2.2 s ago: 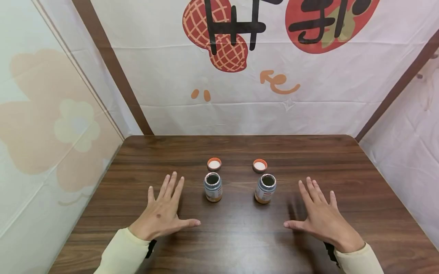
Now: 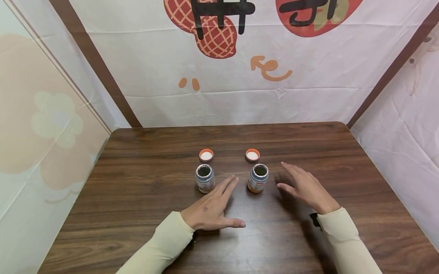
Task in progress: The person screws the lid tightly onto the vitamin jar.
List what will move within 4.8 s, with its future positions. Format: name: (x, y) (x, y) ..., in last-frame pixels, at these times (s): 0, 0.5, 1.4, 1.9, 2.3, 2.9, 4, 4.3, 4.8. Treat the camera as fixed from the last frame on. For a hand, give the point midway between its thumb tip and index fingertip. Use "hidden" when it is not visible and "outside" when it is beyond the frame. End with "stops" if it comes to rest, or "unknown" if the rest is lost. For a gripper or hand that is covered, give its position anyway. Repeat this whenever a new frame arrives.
left hand: (233, 199) (240, 191) (247, 183) (249, 178) stops
right hand: (272, 174) (269, 169) (259, 163) (253, 160) (250, 157) (248, 155) (243, 156) (242, 156) (239, 156)

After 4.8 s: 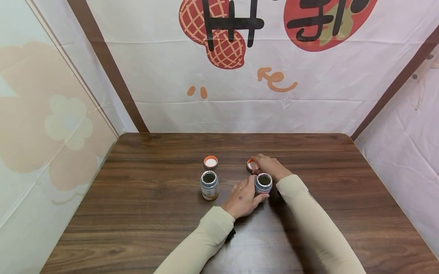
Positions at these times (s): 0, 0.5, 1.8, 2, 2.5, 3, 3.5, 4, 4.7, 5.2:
gray jar lid with orange and white interior: (253, 165) (254, 167) (265, 171) (268, 172) (274, 177) (275, 179) (272, 181) (270, 183) stops
right hand: (243, 164) (245, 166) (253, 172) (257, 172) (263, 178) (263, 178) (262, 182) (258, 182) stops

